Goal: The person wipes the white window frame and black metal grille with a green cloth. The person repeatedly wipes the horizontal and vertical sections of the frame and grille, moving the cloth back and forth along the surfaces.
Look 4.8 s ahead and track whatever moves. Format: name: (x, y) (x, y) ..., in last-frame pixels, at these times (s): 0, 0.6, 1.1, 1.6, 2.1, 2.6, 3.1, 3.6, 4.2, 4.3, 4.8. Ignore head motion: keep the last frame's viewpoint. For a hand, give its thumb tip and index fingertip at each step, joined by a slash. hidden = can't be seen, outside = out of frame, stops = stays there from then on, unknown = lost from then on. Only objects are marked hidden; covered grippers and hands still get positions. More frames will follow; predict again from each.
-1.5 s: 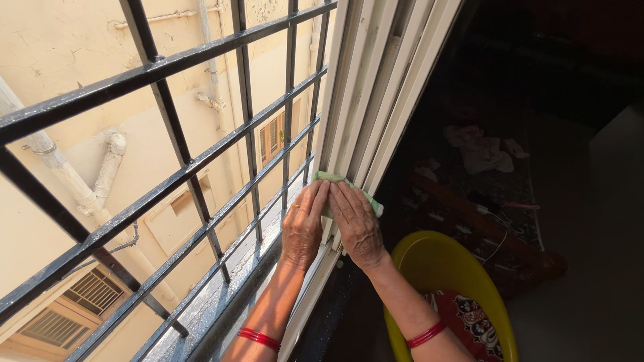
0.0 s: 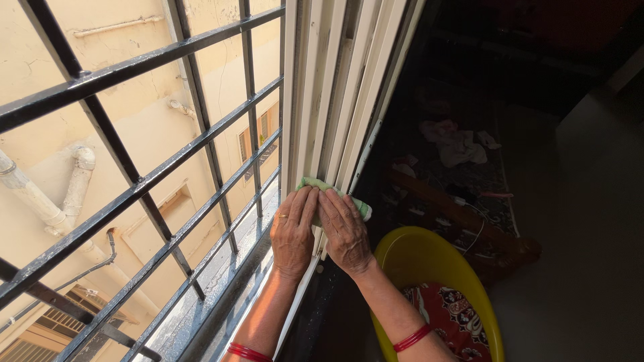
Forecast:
green cloth: (332, 194) (323, 235) (319, 213) (322, 179) (321, 225) (307, 259) (313, 257) (297, 275) (275, 310) (267, 324) (218, 359)
left hand: (307, 213)/(315, 190) (300, 249)/(307, 228) (293, 230)/(305, 210) (296, 201)/(306, 175) (294, 245)/(303, 221) (296, 262)/(295, 258) (297, 276)/(289, 271) (295, 282)/(290, 278) (268, 312)/(260, 305) (255, 330)/(250, 321) outside/(192, 346)
right hand: (331, 215)/(317, 200) (319, 257)/(310, 240) (313, 228)/(304, 218) (324, 201)/(311, 181) (318, 245)/(309, 226) (313, 265)/(298, 251) (293, 284)/(291, 266) (295, 299)/(280, 273) (274, 321)/(271, 302) (272, 323)/(265, 313) (229, 349)/(208, 345)

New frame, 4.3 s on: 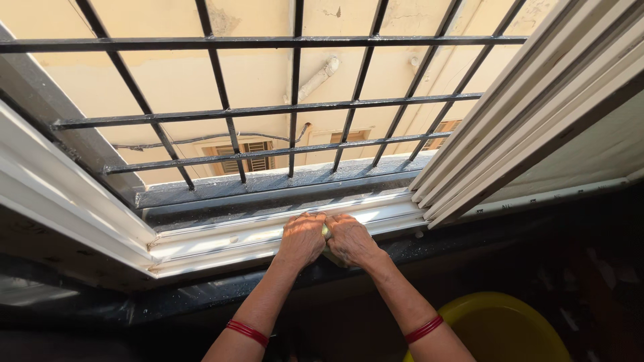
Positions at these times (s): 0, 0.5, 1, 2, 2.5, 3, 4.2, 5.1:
green cloth: (326, 234) (285, 216) (272, 230) (232, 237) (198, 233) (280, 232) (396, 218) (369, 225)
left hand: (317, 230)/(319, 222) (271, 212)/(280, 194) (262, 241)/(273, 214) (222, 239)/(223, 232) (197, 239)/(200, 237) (280, 240)/(273, 226) (390, 218)/(386, 216) (357, 221)/(358, 220)
right hand: (329, 237)/(331, 227) (294, 217)/(287, 202) (279, 239)/(271, 219) (235, 251)/(224, 236) (208, 245)/(206, 239) (289, 235)/(278, 226) (412, 215)/(397, 204) (384, 221)/(377, 220)

